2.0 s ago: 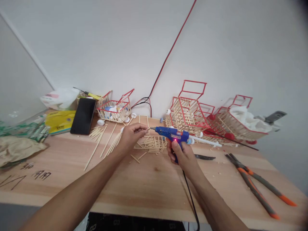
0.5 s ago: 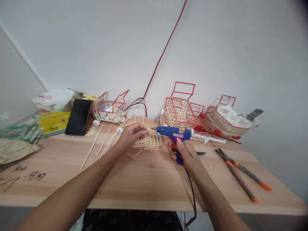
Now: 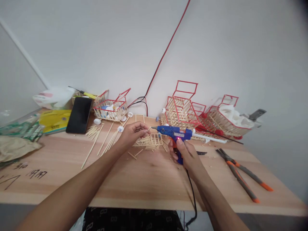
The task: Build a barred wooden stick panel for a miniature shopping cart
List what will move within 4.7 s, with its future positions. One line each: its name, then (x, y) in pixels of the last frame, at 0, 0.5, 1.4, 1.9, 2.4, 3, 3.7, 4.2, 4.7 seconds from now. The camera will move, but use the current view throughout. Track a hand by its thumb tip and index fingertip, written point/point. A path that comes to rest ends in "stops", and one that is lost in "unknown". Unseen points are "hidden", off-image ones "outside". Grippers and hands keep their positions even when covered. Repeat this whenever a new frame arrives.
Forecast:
blue hot glue gun: (177, 134) (176, 134) (225, 159) (241, 168) stops
ladder-like wooden stick panel: (148, 140) (148, 140) (148, 140) (148, 140) (148, 140) (148, 140) (148, 140) (144, 137) (148, 133)
left hand: (149, 131)/(148, 130) (150, 131)/(147, 131) (147, 127)/(143, 125) (150, 131)/(146, 129) (149, 130)/(145, 129) (150, 131)/(142, 130) (142, 133)/(144, 132) (143, 133)/(143, 134) (147, 130)/(146, 131)

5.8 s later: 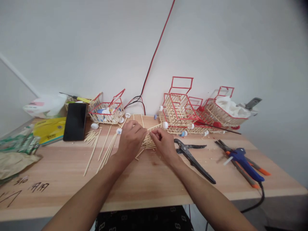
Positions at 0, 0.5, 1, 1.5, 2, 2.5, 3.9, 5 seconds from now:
ladder-like wooden stick panel: (147, 134) (147, 133) (145, 130) (144, 126) (150, 126) (153, 129) stops
left hand: (148, 132)/(146, 134) (147, 131)/(146, 133) (142, 128)/(143, 129) (139, 125)/(141, 126) (142, 121)/(144, 122) (143, 124)/(145, 124) (140, 125)/(142, 123) (147, 126)/(147, 127)
right hand: (151, 133)/(152, 138) (151, 133)/(153, 137) (156, 130)/(157, 136) (161, 127)/(162, 131) (159, 129)/(149, 129) (161, 128)/(152, 132) (157, 129)/(155, 134) (156, 129)/(155, 135)

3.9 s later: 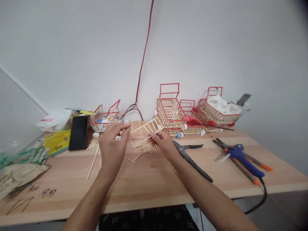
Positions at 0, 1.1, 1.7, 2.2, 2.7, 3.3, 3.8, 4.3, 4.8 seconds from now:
ladder-like wooden stick panel: (146, 132) (146, 131) (145, 131) (145, 130) (143, 131) (143, 133) (143, 132) (141, 131) (128, 127)
left hand: (131, 130)/(133, 128) (141, 130)/(141, 131) (139, 130)/(140, 131) (140, 128)/(140, 129) (126, 128)/(126, 126) (135, 131)/(135, 136) (136, 130)/(135, 135) (134, 128)/(132, 133) (121, 124)/(119, 130)
right hand: (150, 133)/(149, 137) (150, 133)/(150, 138) (150, 132)/(148, 138) (149, 133)/(149, 137) (149, 133)/(148, 137) (148, 134)/(147, 138) (147, 135)/(147, 138) (147, 136)/(145, 138) (144, 145)/(144, 150)

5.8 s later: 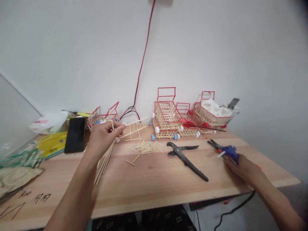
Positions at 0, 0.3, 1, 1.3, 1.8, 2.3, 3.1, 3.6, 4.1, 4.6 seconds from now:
blue hot glue gun: (236, 143) (238, 142) (151, 134) (150, 136) (149, 137) stops
ladder-like wooden stick panel: (131, 130) (130, 129) (125, 130) (129, 132) stops
left hand: (125, 127)/(123, 130) (122, 128)/(121, 134) (117, 128)/(116, 133) (122, 130)/(120, 135) stops

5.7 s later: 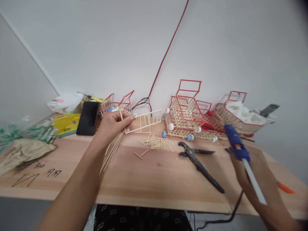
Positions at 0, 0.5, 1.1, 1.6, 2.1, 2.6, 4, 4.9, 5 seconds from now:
blue hot glue gun: (237, 144) (242, 160) stops
ladder-like wooden stick panel: (143, 123) (148, 124) (150, 130) (152, 135) (152, 133) (151, 135) (162, 126) (152, 136) (152, 136)
left hand: (134, 119)/(132, 123) (136, 120)/(134, 124) (140, 123)/(136, 129) (144, 128)/(139, 133) (143, 126)/(140, 131) (143, 128)/(139, 133) (143, 120)/(139, 117) (154, 135)/(152, 141) (155, 135)/(152, 141)
right hand: (231, 153)/(231, 155) (243, 168)/(247, 167) (239, 152)/(233, 145) (168, 132)/(157, 130) (170, 128)/(162, 127) (165, 135)/(160, 133) (172, 125)/(168, 127) (161, 133)/(159, 137) (161, 133)/(159, 137)

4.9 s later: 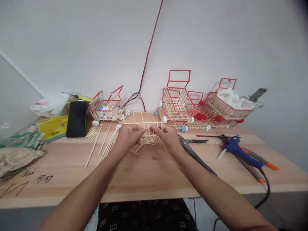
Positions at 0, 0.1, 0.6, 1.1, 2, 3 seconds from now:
ladder-like wooden stick panel: (143, 131) (144, 131) (144, 131) (143, 131) (152, 122) (146, 128)
left hand: (146, 130)/(144, 137) (146, 130)/(145, 136) (147, 130)/(144, 137) (147, 130)/(144, 137) (134, 117)/(135, 122) (146, 128)/(145, 132)
right hand: (152, 127)/(151, 132) (152, 127)/(151, 132) (152, 127)/(151, 132) (152, 127)/(152, 131) (162, 119)/(158, 122) (155, 125)/(153, 129)

